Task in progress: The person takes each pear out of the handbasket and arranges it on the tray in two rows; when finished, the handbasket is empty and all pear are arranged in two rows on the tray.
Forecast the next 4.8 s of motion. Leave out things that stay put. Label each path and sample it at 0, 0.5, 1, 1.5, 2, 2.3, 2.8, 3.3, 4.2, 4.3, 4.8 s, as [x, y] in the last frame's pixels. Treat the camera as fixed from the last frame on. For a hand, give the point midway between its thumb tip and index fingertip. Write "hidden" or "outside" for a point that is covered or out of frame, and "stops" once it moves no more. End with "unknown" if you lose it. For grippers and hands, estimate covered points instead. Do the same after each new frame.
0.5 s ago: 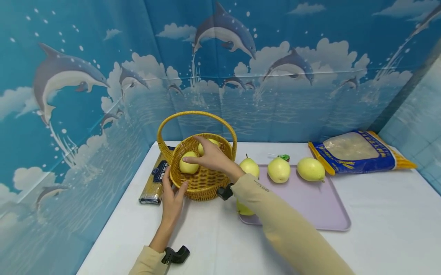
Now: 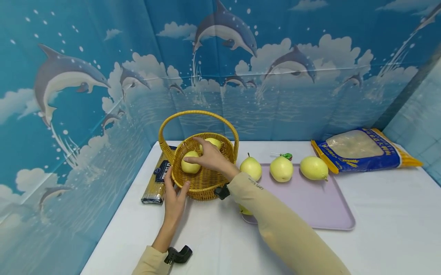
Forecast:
yellow pear: [191, 162] [191, 162] [190, 162] [187, 166] [190, 162] [192, 160] [207, 164] [235, 167] [281, 190] [284, 193] [291, 205]
right hand: [196, 148] [199, 150] [195, 158] [193, 162] [196, 160] [198, 159] [213, 161] [241, 165] [287, 187] [290, 190] [297, 202]

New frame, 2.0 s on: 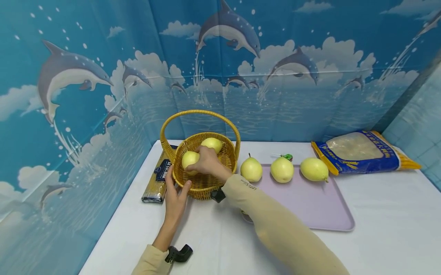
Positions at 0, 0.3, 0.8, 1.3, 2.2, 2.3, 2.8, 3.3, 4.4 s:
yellow pear: [192, 162] [194, 160] [209, 164] [237, 167] [282, 190] [285, 194] [292, 206] stops
right hand: [197, 160] [200, 159] [215, 161] [243, 165] [289, 188] [291, 191] [297, 203] stops

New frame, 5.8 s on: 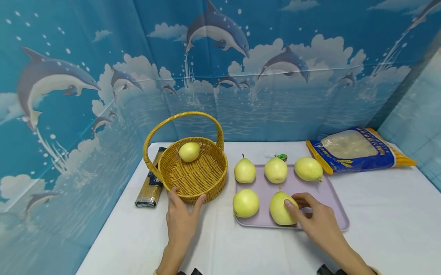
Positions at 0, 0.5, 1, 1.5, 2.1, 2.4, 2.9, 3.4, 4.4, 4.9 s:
left hand: [198, 191] [195, 189] [173, 185] [163, 176] [168, 171] stops
right hand: [295, 199] [297, 197] [299, 194] [298, 194] [299, 191] [295, 187] [266, 175] [222, 158] [199, 148] [197, 144]

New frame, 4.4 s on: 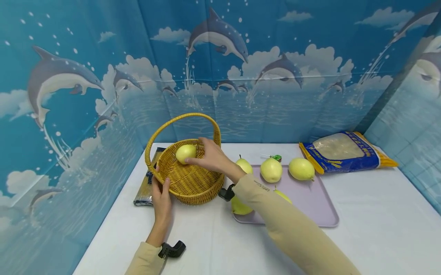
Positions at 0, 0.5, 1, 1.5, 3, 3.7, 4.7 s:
yellow pear: [186, 154] [186, 154] [186, 154] [186, 154] [184, 154] [182, 161] [185, 167]
right hand: [200, 148] [197, 144] [195, 144] [193, 143] [187, 152] [183, 158] [184, 166]

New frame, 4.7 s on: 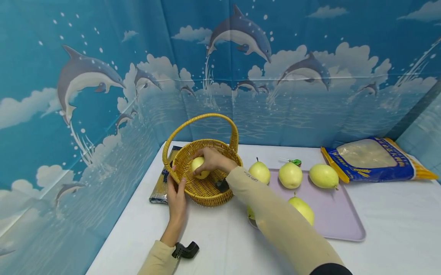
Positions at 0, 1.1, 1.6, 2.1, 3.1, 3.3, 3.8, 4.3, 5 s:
yellow pear: [201, 167] [222, 168] [253, 176] [299, 185] [344, 220] stops
yellow wicker handbasket: [207, 173] [207, 173] [208, 172] [208, 172] [210, 171] [214, 167] [217, 161] stops
left hand: [186, 172] [186, 172] [186, 172] [187, 172] [187, 169] [189, 164] [194, 154] [193, 153] [181, 158]
right hand: [200, 166] [220, 168] [252, 177] [298, 182] [344, 216] stops

